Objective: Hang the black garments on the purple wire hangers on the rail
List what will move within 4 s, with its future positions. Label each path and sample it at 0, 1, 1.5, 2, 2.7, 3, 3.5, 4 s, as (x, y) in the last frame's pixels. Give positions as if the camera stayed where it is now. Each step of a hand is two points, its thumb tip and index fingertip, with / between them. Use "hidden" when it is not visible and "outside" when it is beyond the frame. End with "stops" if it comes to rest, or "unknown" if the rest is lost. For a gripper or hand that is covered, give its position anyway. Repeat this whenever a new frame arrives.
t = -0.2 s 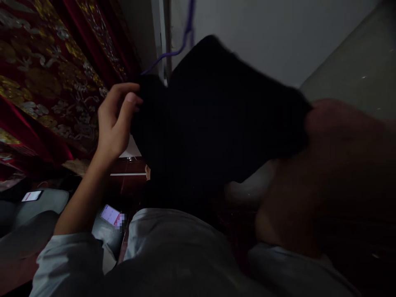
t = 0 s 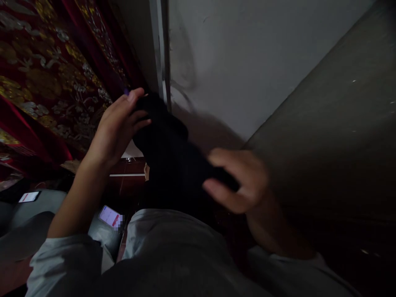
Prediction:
black garment: (173, 157) (163, 145) (174, 136) (179, 136) (174, 138) (173, 139) (172, 137) (167, 136)
purple wire hanger: (126, 92) (130, 99) (161, 84) stops
left hand: (132, 94)/(146, 94) (98, 123)/(91, 103) (166, 167)/(166, 153) (168, 165)/(167, 159) (175, 189)/(157, 175) (175, 191)/(172, 183) (173, 189)/(164, 179) (177, 193)/(174, 187)
right hand: (200, 183)/(193, 171) (218, 68)/(210, 85) (248, 92)/(226, 93) unknown

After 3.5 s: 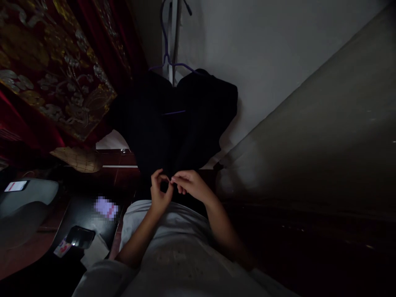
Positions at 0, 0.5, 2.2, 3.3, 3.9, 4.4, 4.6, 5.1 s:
black garment: (173, 128) (168, 126) (165, 138) (177, 133) (176, 146) (184, 155) (184, 170) (168, 154)
left hand: (171, 182)/(162, 171) (174, 186)/(172, 179) (128, 142)/(134, 140) (160, 154)/(160, 159) (153, 154)/(154, 159) (185, 155)/(193, 156) (187, 154)/(193, 161) (140, 156)/(136, 157)
right hand: (170, 179)/(172, 185) (186, 121)/(185, 131) (171, 157)/(176, 168) (184, 124)/(190, 111) (191, 101)/(195, 94) (184, 173)/(177, 169) (185, 195)/(204, 191) (185, 107)/(182, 106)

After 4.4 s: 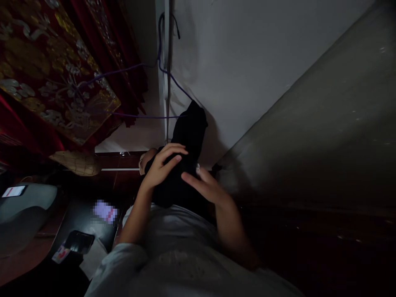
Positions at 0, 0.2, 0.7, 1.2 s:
black garment: (181, 157) (182, 171) (166, 156) (164, 158)
left hand: (182, 157)/(190, 157) (185, 156)/(191, 163) (138, 159)/(135, 160) unknown
right hand: (181, 174)/(175, 171) (183, 196)/(201, 192) (181, 111)/(178, 110) (190, 112)/(202, 119)

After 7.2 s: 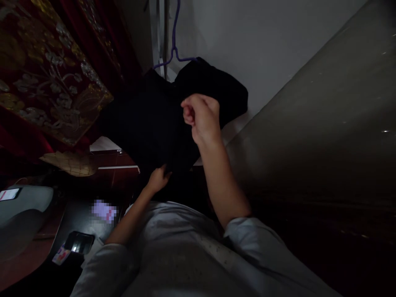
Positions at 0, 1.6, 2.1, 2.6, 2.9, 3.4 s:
black garment: (167, 128) (171, 157) (170, 172) (169, 168) (178, 168) (160, 159)
left hand: (173, 171)/(171, 167) (148, 141)/(148, 141) (176, 138)/(177, 137) (172, 118)/(178, 111) (171, 172)/(166, 177) (143, 146)/(138, 150)
right hand: (183, 98)/(183, 108) (174, 173)/(176, 177) (167, 167)/(158, 166) (169, 143)/(161, 134) (196, 124)/(201, 127) (161, 103)/(157, 105)

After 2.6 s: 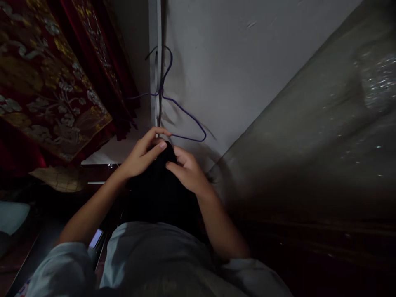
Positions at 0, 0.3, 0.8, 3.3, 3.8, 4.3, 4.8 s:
black garment: (162, 186) (170, 186) (154, 176) (176, 150) (182, 174) (139, 196) (156, 141)
purple wire hanger: (161, 97) (161, 97) (161, 97) (161, 97) (154, 106) (115, 167) (132, 77)
left hand: (166, 141)/(171, 135) (164, 189)/(158, 194) (139, 163)/(134, 167) (127, 104)/(114, 120) (145, 103)/(147, 91) (119, 177)/(121, 168) (115, 136)/(108, 107)
right hand: (163, 162)/(156, 153) (186, 147)/(191, 150) (157, 125)/(153, 126) (235, 106)/(216, 124) (198, 189)/(197, 183) (176, 160)/(178, 148) (207, 85)/(203, 96)

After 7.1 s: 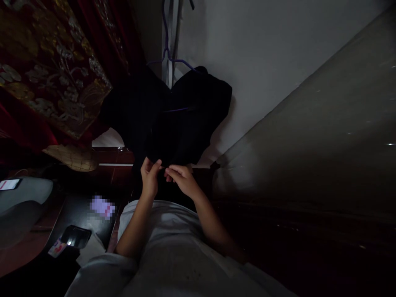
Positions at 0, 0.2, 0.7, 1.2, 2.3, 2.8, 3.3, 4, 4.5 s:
black garment: (166, 124) (166, 122) (168, 121) (168, 109) (163, 112) (173, 129) (173, 133) (175, 131) (173, 174)
left hand: (161, 162)/(157, 160) (168, 169)/(167, 168) (171, 169)/(169, 170) (171, 135)/(173, 129) (77, 98)/(107, 101) (132, 138)/(136, 142) (153, 142)/(152, 148) (140, 146)/(141, 153) (168, 148)/(166, 148)
right hand: (165, 169)/(165, 177) (170, 168)/(168, 175) (186, 124)/(183, 133) (181, 101)/(175, 116) (172, 149)/(173, 157) (180, 159)/(182, 168) (176, 161)/(178, 170) (212, 76)/(204, 83) (173, 143)/(162, 155)

